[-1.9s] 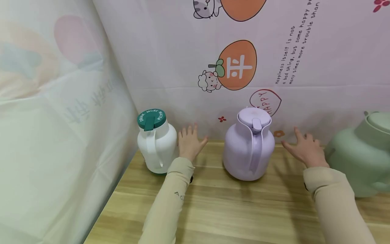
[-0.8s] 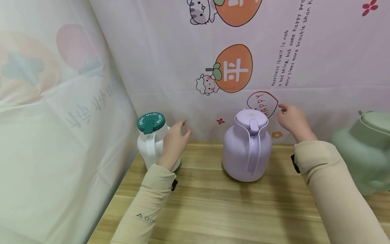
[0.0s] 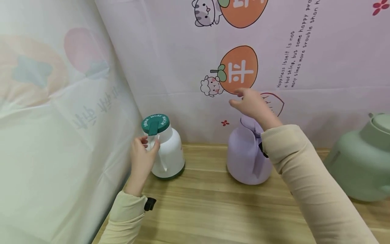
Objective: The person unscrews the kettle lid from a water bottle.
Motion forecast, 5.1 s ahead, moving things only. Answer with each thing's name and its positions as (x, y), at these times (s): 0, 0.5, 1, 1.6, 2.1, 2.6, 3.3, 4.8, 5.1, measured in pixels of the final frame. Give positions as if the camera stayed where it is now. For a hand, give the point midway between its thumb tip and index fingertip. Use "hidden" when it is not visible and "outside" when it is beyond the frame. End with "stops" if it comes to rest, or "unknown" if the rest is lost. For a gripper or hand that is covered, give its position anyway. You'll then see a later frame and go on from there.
white thermos kettle: (167, 153) (164, 152) (162, 149) (165, 151) (173, 154) (181, 161) (181, 161) (176, 156) (175, 156)
dark green kettle lid: (155, 123) (155, 123) (155, 123) (157, 125) (168, 126) (176, 128) (175, 129) stops
left hand: (156, 139) (161, 143) (158, 142) (164, 144) (175, 147) (183, 152) stops
right hand: (236, 97) (214, 108) (206, 117) (189, 123) (181, 123) (179, 128) stops

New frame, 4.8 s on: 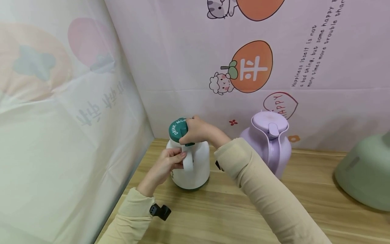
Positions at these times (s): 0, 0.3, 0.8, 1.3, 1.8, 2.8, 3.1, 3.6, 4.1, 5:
right hand: (187, 132) (186, 130) (181, 128) (183, 130) (182, 127) (182, 128) (181, 124) (182, 130) (182, 126) (181, 129)

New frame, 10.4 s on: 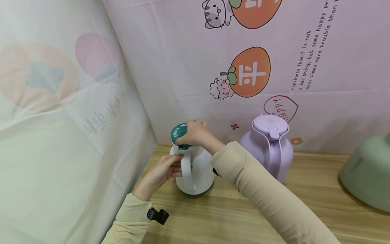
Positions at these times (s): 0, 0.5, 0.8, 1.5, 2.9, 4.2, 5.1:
white thermos kettle: (194, 171) (194, 172) (194, 172) (194, 171) (193, 167) (192, 164) (188, 161)
dark green kettle lid: (182, 134) (181, 133) (181, 133) (182, 133) (205, 131) (224, 165) (216, 174)
right hand: (185, 134) (183, 134) (185, 134) (184, 132) (210, 125) (232, 159) (221, 166)

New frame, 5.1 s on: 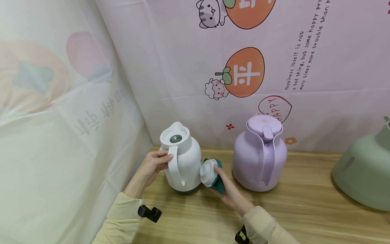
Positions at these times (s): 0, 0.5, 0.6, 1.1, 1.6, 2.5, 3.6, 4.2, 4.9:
white thermos kettle: (182, 161) (176, 159) (176, 158) (170, 157) stops
dark green kettle lid: (211, 174) (207, 177) (206, 176) (199, 174) (195, 171) (195, 178) (197, 180) stops
left hand: (179, 155) (172, 153) (169, 153) (162, 151) (158, 150) (158, 149) (159, 149) (157, 147) (164, 138)
right hand: (216, 166) (215, 168) (214, 168) (206, 165) (203, 165) (207, 173) (210, 178) (214, 170) (214, 140)

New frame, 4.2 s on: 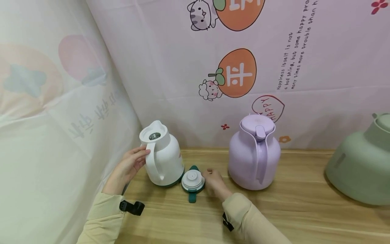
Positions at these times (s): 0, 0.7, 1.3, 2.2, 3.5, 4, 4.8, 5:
purple thermos kettle: (254, 155) (254, 155) (254, 155) (254, 156) (253, 156) (247, 157) stops
left hand: (152, 149) (159, 140) (229, 163) (257, 153) (257, 154) (251, 152) (248, 153) (249, 155)
right hand: (209, 171) (209, 141) (248, 104) (256, 119) (251, 120) (246, 118) (248, 123) (249, 124)

